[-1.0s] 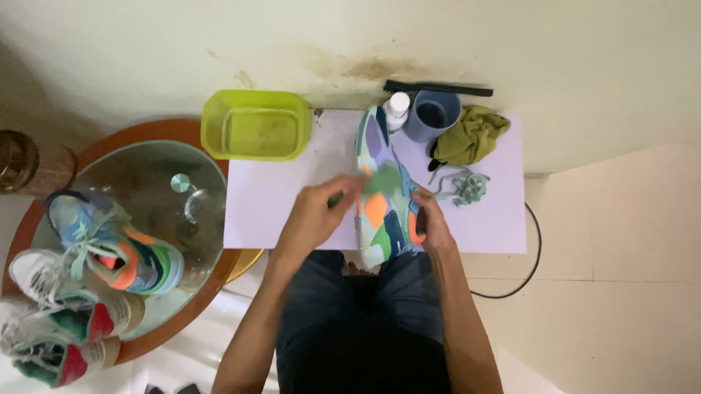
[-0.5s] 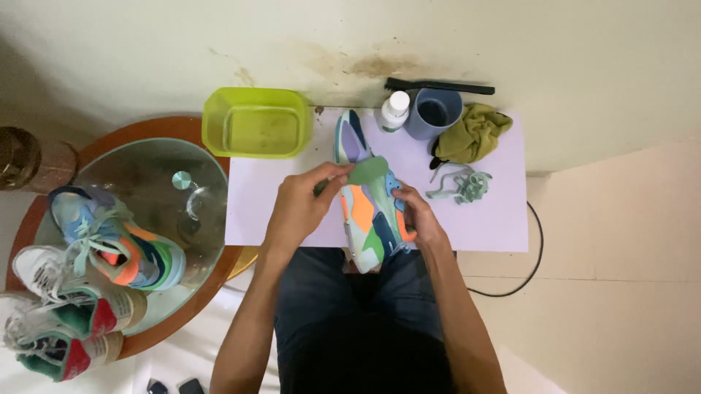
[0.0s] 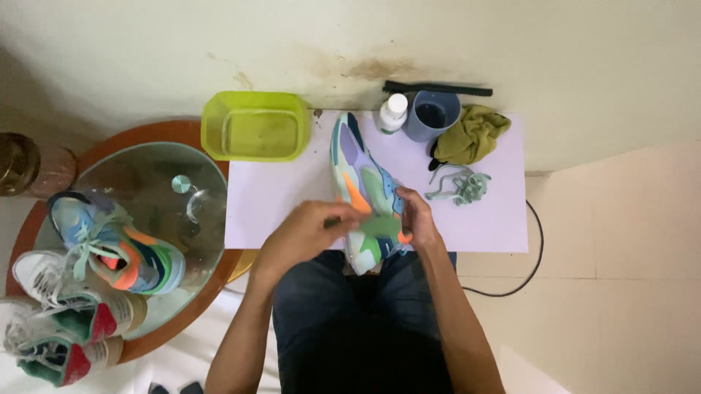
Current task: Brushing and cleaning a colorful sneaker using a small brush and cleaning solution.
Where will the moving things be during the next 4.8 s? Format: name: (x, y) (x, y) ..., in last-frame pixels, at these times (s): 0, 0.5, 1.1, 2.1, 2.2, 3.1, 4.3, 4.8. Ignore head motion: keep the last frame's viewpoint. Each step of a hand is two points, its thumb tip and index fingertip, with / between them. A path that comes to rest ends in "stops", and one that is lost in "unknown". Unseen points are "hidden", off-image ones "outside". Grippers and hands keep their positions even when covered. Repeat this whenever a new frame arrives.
multicolored sneaker without laces: (367, 194) (369, 194) (368, 197) (371, 198) (372, 196) (371, 197) (348, 197) (346, 197)
green brush with white bristles: (372, 225) (372, 210) (353, 173) (371, 181) (371, 170) (366, 170) (328, 163) (321, 165)
left hand: (355, 216)/(362, 217) (356, 205)/(361, 204) (336, 162)/(339, 163) (357, 167)/(366, 167) (353, 163)/(364, 160) (352, 160)/(358, 159) (321, 217)/(332, 186) (311, 212)/(324, 191)
right hand: (394, 178)/(379, 178) (397, 182)/(382, 181) (395, 183)/(381, 184) (393, 179)/(379, 179) (393, 176)/(379, 179) (388, 174)/(377, 180) (350, 227)/(338, 207) (334, 214)/(349, 213)

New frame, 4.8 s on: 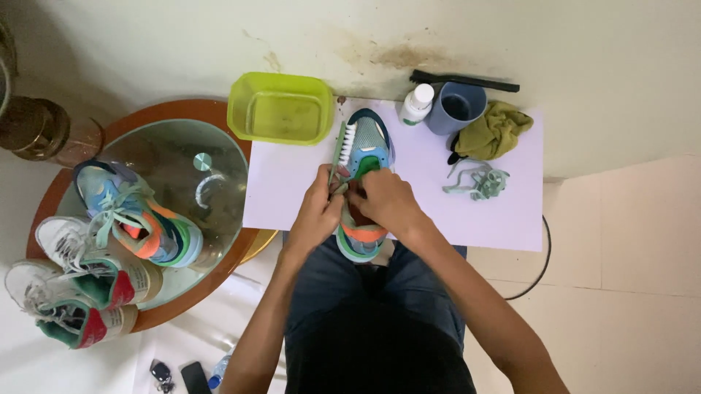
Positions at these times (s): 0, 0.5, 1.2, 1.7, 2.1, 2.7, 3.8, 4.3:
green brush with white bristles: (343, 150) (340, 149) (351, 175) (358, 192) (369, 196) (376, 191) (343, 154) (330, 148)
left hand: (331, 197)/(345, 177) (329, 195)/(342, 181) (336, 200)/(341, 189) (337, 202)/(334, 203) (347, 210)/(343, 200) (353, 205)/(345, 202) (361, 166)/(353, 169) (349, 157)/(352, 176)
right hand: (351, 200)/(366, 201) (352, 201)/(366, 204) (358, 190)/(358, 186) (371, 196)/(358, 177) (368, 207)/(373, 148) (379, 191)/(386, 159) (366, 209)/(380, 157) (381, 216)/(363, 163)

